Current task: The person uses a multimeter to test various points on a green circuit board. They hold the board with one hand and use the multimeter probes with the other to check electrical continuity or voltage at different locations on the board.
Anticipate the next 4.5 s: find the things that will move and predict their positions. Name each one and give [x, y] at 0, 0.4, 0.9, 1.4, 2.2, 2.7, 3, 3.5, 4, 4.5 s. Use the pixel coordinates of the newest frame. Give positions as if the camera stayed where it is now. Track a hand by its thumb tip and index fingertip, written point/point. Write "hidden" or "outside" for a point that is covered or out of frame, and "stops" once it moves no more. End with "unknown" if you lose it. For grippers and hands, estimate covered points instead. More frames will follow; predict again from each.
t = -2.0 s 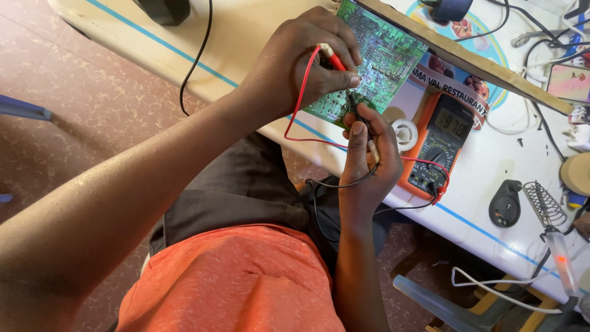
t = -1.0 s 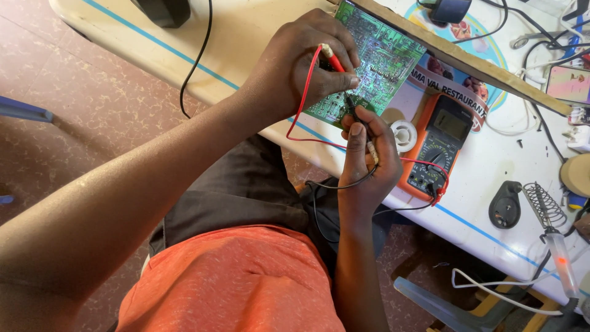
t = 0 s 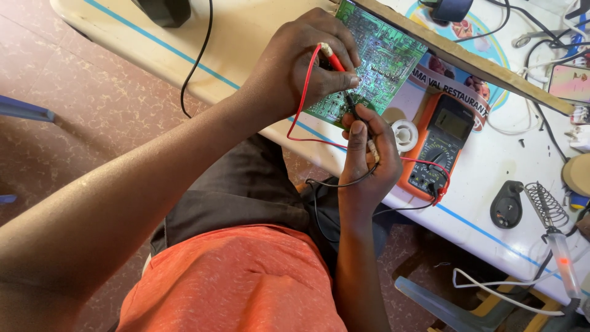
red multimeter probe: [336, 62] [336, 61] [315, 50] [327, 69] [326, 65] [341, 69] [341, 68] [332, 64] [327, 66] [340, 62]
black multimeter probe: [360, 123] [360, 123] [367, 124] [373, 126] [362, 124] [361, 124] [360, 125] [371, 127] [373, 129] [362, 120]
left hand: [359, 80]/[351, 83] [360, 81]/[352, 81] [343, 66]/[334, 63] [339, 84]/[343, 79] [340, 80]/[345, 78] [356, 83]/[355, 83] [355, 82]/[354, 84] [340, 80]/[348, 81] [332, 81]/[340, 80] [356, 79]/[358, 75]
right hand: [359, 124]/[361, 110] [359, 122]/[360, 109] [369, 127]/[366, 115] [377, 124]/[373, 118] [364, 124]/[362, 113] [360, 121]/[359, 112] [361, 123]/[358, 113] [372, 127]/[370, 116] [377, 126]/[373, 117] [360, 120]/[363, 107]

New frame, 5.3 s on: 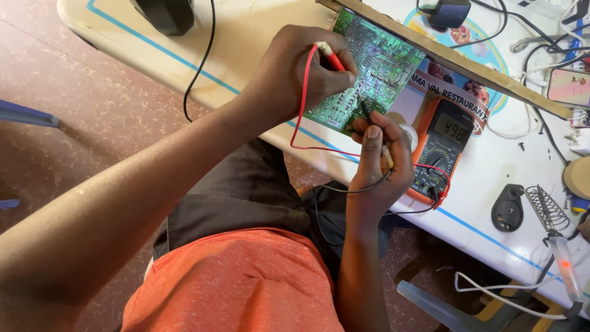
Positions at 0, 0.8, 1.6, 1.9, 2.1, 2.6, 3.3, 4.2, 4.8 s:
black multimeter probe: [373, 129] [375, 126] [360, 123] [358, 123] [358, 123] [359, 121] [372, 130] stops
left hand: [344, 78]/[350, 83] [345, 78]/[343, 78] [358, 79]/[354, 81] [358, 79]/[356, 82] [357, 78]/[355, 82] [354, 78]/[355, 83] [351, 80]/[355, 84] [339, 77]/[340, 80] [337, 80]/[339, 82]
right hand: [376, 128]/[374, 117] [376, 125]/[372, 114] [358, 115]/[359, 117] [355, 114]/[356, 117] [359, 115]/[358, 120] [357, 114]/[359, 114] [374, 123]/[372, 124] [368, 120]/[370, 118] [371, 120]/[374, 123]

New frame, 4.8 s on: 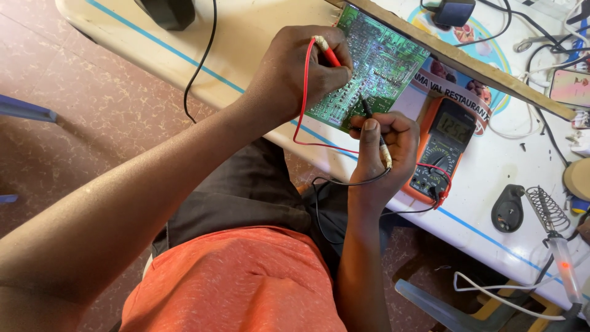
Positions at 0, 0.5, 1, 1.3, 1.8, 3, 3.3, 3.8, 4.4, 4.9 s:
red multimeter probe: [331, 56] [331, 56] [330, 56] [330, 56] [329, 54] [327, 65] [324, 70] stops
right hand: [374, 119]/[377, 122] [374, 120]/[376, 120] [375, 117]/[377, 117] [375, 119]/[376, 117] [379, 115]/[382, 113] stops

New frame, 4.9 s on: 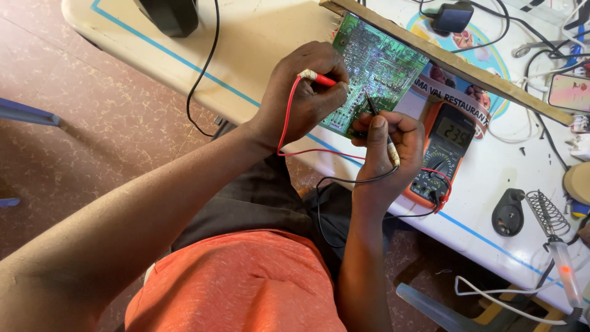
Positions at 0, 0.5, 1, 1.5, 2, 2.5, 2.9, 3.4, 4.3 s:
red multimeter probe: [324, 80] [326, 68] [325, 66] [326, 66] [327, 68] [325, 74] stops
black multimeter probe: [381, 126] [380, 124] [378, 123] [380, 125] [379, 117] [375, 115] [375, 114] [382, 119] [381, 124]
left hand: [338, 88]/[336, 94] [344, 78]/[345, 83] stops
right hand: [381, 118]/[384, 118] [380, 116]/[383, 118] [378, 117]/[382, 117] [380, 119]/[382, 117] [377, 111]/[380, 109] [372, 109]/[375, 106] [375, 108]/[377, 106] [381, 112]/[384, 110] [379, 118]/[380, 116]

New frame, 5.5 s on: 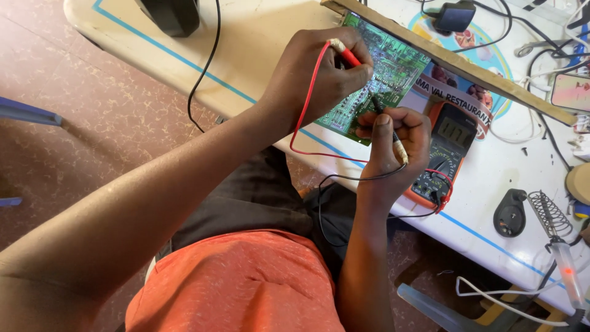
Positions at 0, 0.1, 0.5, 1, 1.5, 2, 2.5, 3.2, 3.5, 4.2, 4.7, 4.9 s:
red multimeter probe: [349, 57] [352, 60] [350, 66] [347, 68] [345, 69] [344, 69] [343, 70] [341, 74] [340, 73] [312, 93] [307, 94] [306, 96]
black multimeter probe: [387, 123] [389, 123] [387, 123] [389, 121] [396, 121] [390, 123] [387, 125] [392, 141] [378, 161] [368, 148] [358, 154] [359, 149]
left hand: [363, 73]/[364, 77] [366, 73]/[366, 79] [367, 75]/[366, 80] [368, 76]/[367, 77] [364, 78]/[364, 79] [367, 77]/[366, 79] [363, 78]/[363, 79] [364, 83]/[363, 81] [361, 84]/[361, 85] [331, 103]/[334, 99] [328, 107]/[327, 105] [325, 108]/[328, 105]
right hand: [385, 117]/[388, 116] [386, 117]/[389, 115] [386, 115]/[388, 113] [388, 115]/[390, 115] [400, 114]/[398, 115] [393, 116]/[392, 116] [388, 119]/[388, 118] [384, 137]/[393, 127] [370, 145]/[377, 146] [362, 137]/[368, 141] [349, 141]/[358, 146] [351, 138]/[359, 142]

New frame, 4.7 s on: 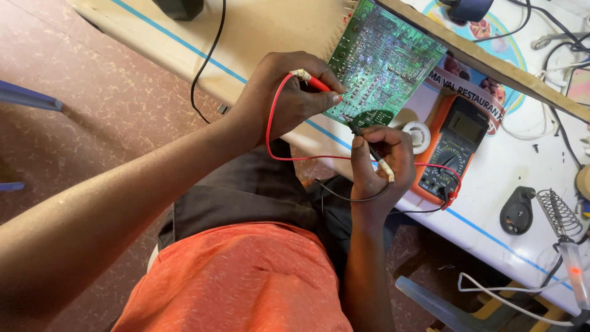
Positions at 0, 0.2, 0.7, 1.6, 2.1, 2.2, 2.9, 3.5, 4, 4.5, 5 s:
black multimeter probe: [369, 148] [370, 142] [369, 138] [375, 135] stops
right hand: [360, 134]/[369, 139] [363, 131]/[370, 135] [360, 130]/[369, 134] [366, 128]/[376, 131] [370, 127]/[378, 132] [369, 128]/[377, 134] [369, 129]/[380, 133] [368, 129]/[378, 134] [367, 132]/[377, 136] [370, 127]/[380, 130] [366, 130]/[379, 136]

